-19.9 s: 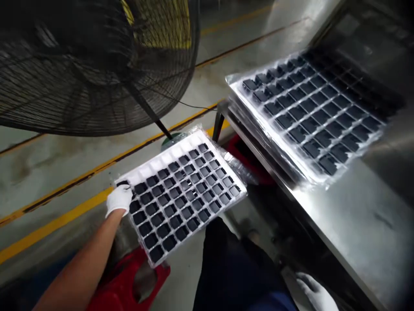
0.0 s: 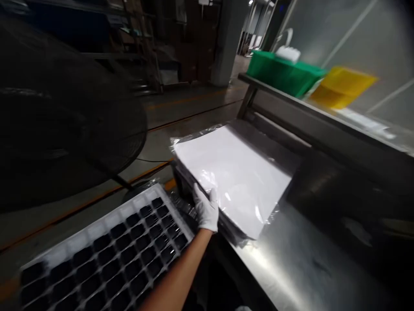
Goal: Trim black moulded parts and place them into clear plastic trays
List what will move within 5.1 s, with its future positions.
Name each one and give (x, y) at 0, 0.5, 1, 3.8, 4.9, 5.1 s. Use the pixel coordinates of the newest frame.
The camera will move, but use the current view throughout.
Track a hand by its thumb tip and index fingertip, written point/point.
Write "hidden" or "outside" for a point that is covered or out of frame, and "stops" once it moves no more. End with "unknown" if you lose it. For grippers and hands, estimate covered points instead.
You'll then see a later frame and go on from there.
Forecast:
white sheet in clear plastic wrap: (236, 173) (241, 181) (241, 181) hidden hidden hidden
empty clear plastic tray: (185, 210) (185, 210) hidden outside outside outside
left hand: (212, 193)/(196, 188) outside (219, 292)/(218, 288) outside outside outside/(244, 308)

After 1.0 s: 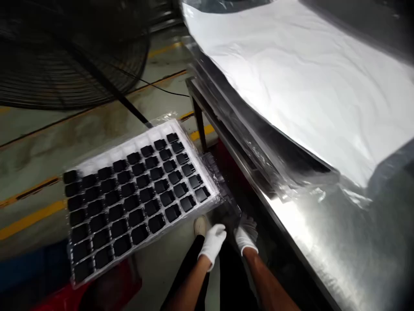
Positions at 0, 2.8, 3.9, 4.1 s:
empty clear plastic tray: hidden (260, 280) (249, 284) (251, 270)
left hand: (226, 235)/(226, 230) outside (255, 286)/(254, 266) (258, 267)/(254, 254)

